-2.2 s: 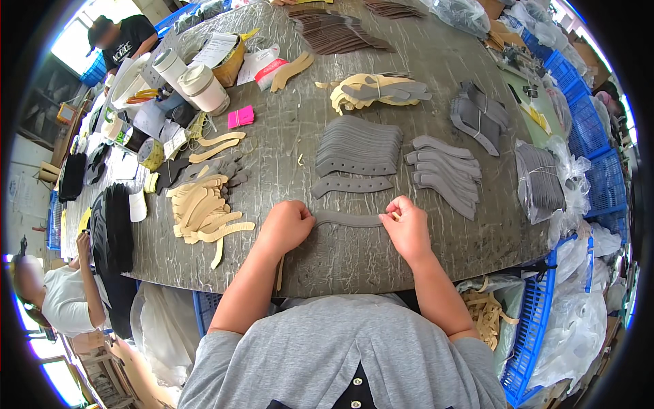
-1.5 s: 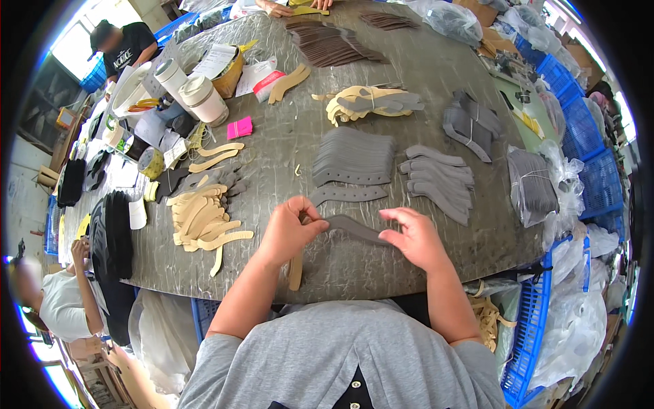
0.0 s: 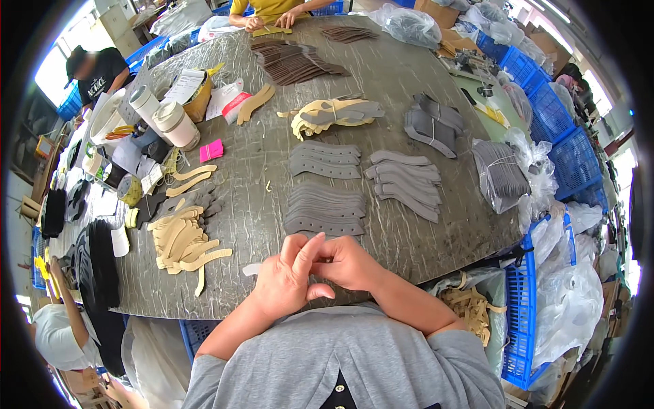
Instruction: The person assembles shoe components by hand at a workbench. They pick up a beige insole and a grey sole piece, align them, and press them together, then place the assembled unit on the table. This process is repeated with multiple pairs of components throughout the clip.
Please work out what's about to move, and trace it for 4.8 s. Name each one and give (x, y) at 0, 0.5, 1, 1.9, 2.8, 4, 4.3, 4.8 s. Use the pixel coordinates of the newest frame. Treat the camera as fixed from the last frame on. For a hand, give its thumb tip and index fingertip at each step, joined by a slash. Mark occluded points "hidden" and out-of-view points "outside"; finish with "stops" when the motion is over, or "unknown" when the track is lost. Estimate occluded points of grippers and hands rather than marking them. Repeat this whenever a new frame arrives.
bunch of paper-backed grey strips: (268, 270) (303, 281) (238, 255) (257, 286) (259, 296) hidden hidden hidden
grey curved adhesive strip: hidden (307, 254) (285, 246) (323, 241) (326, 252) stops
grey perforated shoe piece: hidden hidden (324, 244) (324, 244) (327, 258) stops
wad of beige backing papers: (358, 250) (329, 284) (387, 241) (368, 244) (373, 253) stops
left hand: (335, 297)/(319, 233) (311, 263)/(306, 234) (257, 254)/(254, 254) (286, 243)/(284, 244) (290, 254)/(288, 257) stops
right hand: (307, 267)/(302, 265) (316, 262)/(313, 266) (415, 208)/(417, 212) (354, 243)/(358, 239) (361, 246)/(364, 243) (359, 249)/(363, 243) stops

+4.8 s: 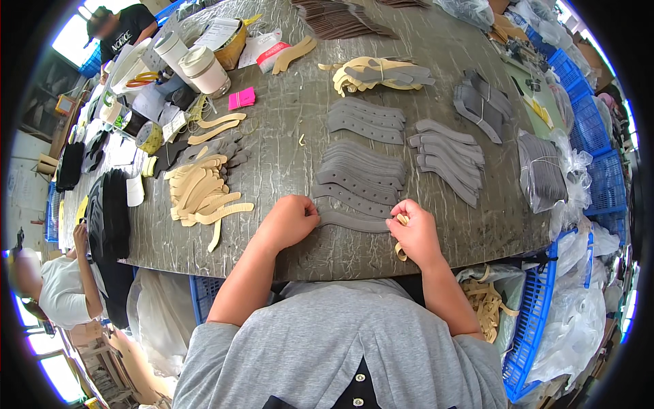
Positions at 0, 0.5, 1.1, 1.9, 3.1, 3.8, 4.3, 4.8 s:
bunch of paper-backed grey strips: hidden hidden hidden (297, 231) (267, 259) hidden hidden hidden
grey curved adhesive strip: (353, 222) (355, 222) (449, 174) (451, 180) stops
grey curved adhesive strip: hidden hidden hidden hidden (349, 217) (355, 233) stops
grey perforated shoe piece: (353, 224) (355, 224) (449, 176) hidden hidden hidden hidden hidden
wad of beige backing papers: (402, 229) (418, 230) (484, 195) hidden (434, 244) (401, 243) stops
left hand: (315, 219)/(312, 218) (316, 219)/(310, 217) (328, 216)/(324, 192) (381, 274)/(378, 201) (305, 212)/(300, 215) (316, 237)/(314, 237) (321, 226)/(317, 223) (320, 227)/(317, 223)
right hand: (388, 222)/(394, 216) (403, 214)/(410, 209) (469, 187)/(475, 181) (349, 237)/(342, 239) (424, 217)/(424, 214) (388, 234)/(393, 230) stops

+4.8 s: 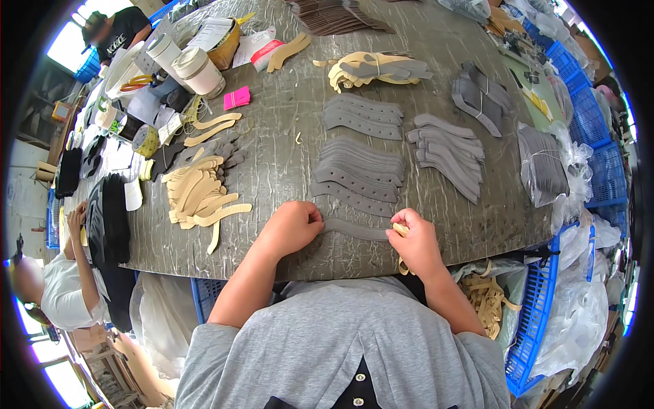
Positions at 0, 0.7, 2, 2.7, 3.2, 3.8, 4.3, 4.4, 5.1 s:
bunch of paper-backed grey strips: hidden hidden (289, 236) (283, 231) (289, 230) (275, 255) (267, 269) (268, 270) hidden
grey curved adhesive strip: (357, 230) (363, 229) (445, 177) stops
grey curved adhesive strip: hidden hidden hidden hidden hidden (366, 233) (351, 223) stops
wad of beige backing papers: (402, 237) (415, 262) hidden (368, 228) (365, 232) (386, 244) hidden hidden hidden
left hand: (320, 226)/(316, 222) (322, 221)/(318, 217) (376, 265)/(380, 201) (364, 269)/(362, 185) (370, 284)/(376, 196) (342, 228)/(343, 222) (302, 221)/(299, 223) (305, 222)/(303, 224) (317, 228)/(313, 224)
right hand: (389, 231)/(395, 222) (401, 229)/(407, 218) (346, 243)/(340, 233) (345, 228)/(338, 229) (343, 237)/(338, 236) (404, 214)/(401, 215) (495, 281)/(498, 283) (485, 247)/(488, 250) (388, 218)/(394, 211)

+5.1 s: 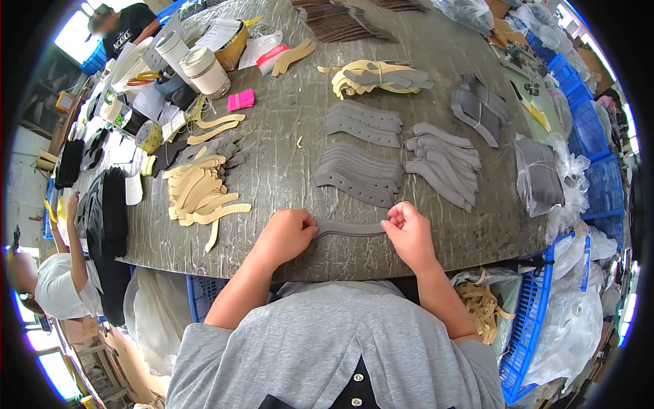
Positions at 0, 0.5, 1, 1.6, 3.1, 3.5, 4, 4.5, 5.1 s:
grey curved adhesive strip: (349, 228) (350, 228) (352, 227) (444, 186) stops
grey curved adhesive strip: hidden hidden hidden hidden (354, 220) (351, 218) (351, 216) (350, 217) (381, 207)
grey perforated shoe piece: hidden hidden hidden hidden (357, 219) (357, 219) (352, 221) (350, 219) (382, 209)
wad of beige backing papers: hidden hidden hidden hidden (405, 216) (408, 237) (399, 215) (411, 223) (426, 232)
left hand: (314, 230)/(310, 227) (314, 231)/(311, 228) (321, 229)/(319, 227) (316, 218)/(315, 209) (318, 225)/(312, 221) (309, 224)/(305, 225) (313, 221)/(307, 220) (313, 220)/(307, 218) (313, 217)/(309, 210)
right hand: (384, 223)/(390, 217) (383, 225)/(390, 217) (370, 233)/(372, 216) (335, 228)/(338, 185) (432, 189)/(434, 198) (393, 220)/(398, 213) (385, 214)/(393, 207) (384, 214)/(397, 205) (418, 205)/(417, 204)

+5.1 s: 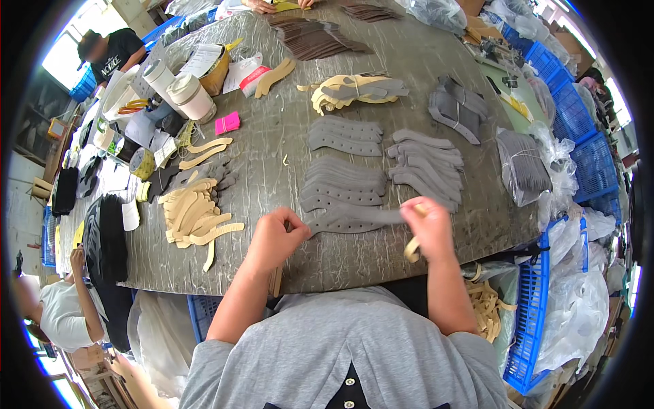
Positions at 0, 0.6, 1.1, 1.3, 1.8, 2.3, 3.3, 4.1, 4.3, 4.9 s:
bunch of paper-backed grey strips: (276, 276) (280, 246) (270, 236) (266, 233) (262, 272) (272, 277) hidden (284, 243) (282, 244) (269, 260)
grey curved adhesive strip: (368, 215) (423, 191) (423, 191) (423, 191) (423, 191) (423, 191) (423, 191) hidden hidden hidden
grey curved adhesive strip: hidden hidden hidden (345, 249) (337, 223) (342, 224) (348, 227) (414, 197) stops
wad of beige backing papers: (415, 235) (388, 255) (358, 274) (359, 253) (424, 227) (388, 220) (396, 220) hidden hidden (367, 249)
left hand: (304, 231)/(300, 224) (368, 276)/(364, 207) (361, 256)/(355, 204) (338, 235)/(347, 214) (294, 225)/(292, 227) (307, 228)/(302, 226) (310, 229)/(305, 228) (371, 271)/(360, 201) (368, 278)/(358, 205) (337, 229)/(345, 207)
right hand: (404, 210)/(404, 209) (336, 248)/(333, 246) (341, 237)/(335, 240) (351, 227)/(342, 229) (413, 206)/(414, 206) (375, 219)/(381, 216) (378, 219)/(386, 210) (341, 246)/(336, 241) (337, 248)/(330, 244) (360, 226)/(352, 227)

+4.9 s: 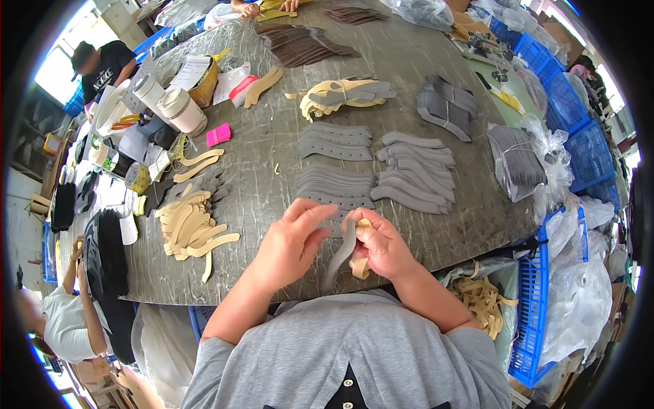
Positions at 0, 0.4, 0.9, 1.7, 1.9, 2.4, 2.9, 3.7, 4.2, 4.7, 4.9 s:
bunch of paper-backed grey strips: (263, 270) (258, 279) (268, 284) (260, 266) (258, 261) (254, 250) (259, 262) (259, 276) (259, 285) (268, 285) (268, 285)
grey curved adhesive strip: (342, 253) (327, 226) (336, 229) (333, 231) (335, 229) (401, 195) (409, 187) stops
grey curved adhesive strip: hidden hidden hidden hidden hidden hidden hidden (338, 257) (326, 230) (334, 230) (335, 231)
grey perforated shoe piece: hidden (335, 233) (335, 233) (333, 233) (335, 230) (401, 197) hidden hidden hidden hidden hidden
wad of beige backing papers: (360, 254) (432, 218) (386, 224) (375, 222) (380, 219) (437, 199) (411, 218) (352, 259) (422, 219) (383, 224) (382, 224)
left hand: (328, 236)/(334, 214) (282, 229)/(277, 230) (298, 233)/(293, 235) (301, 236)/(294, 234) (302, 235)/(296, 233) (313, 216)/(317, 195) (334, 245)/(318, 205) (326, 237)/(330, 223) (283, 233)/(281, 235) (299, 233)/(293, 234) (299, 234)/(293, 233)
right hand: (351, 231)/(343, 233) (446, 183)/(446, 188) (369, 222)/(374, 214) (366, 224)/(375, 216) (368, 225)/(377, 214) (425, 199)/(430, 187) (379, 212)/(380, 206) (345, 230)/(338, 235) (406, 210)/(411, 201) (368, 229)/(374, 225) (369, 228)/(375, 225)

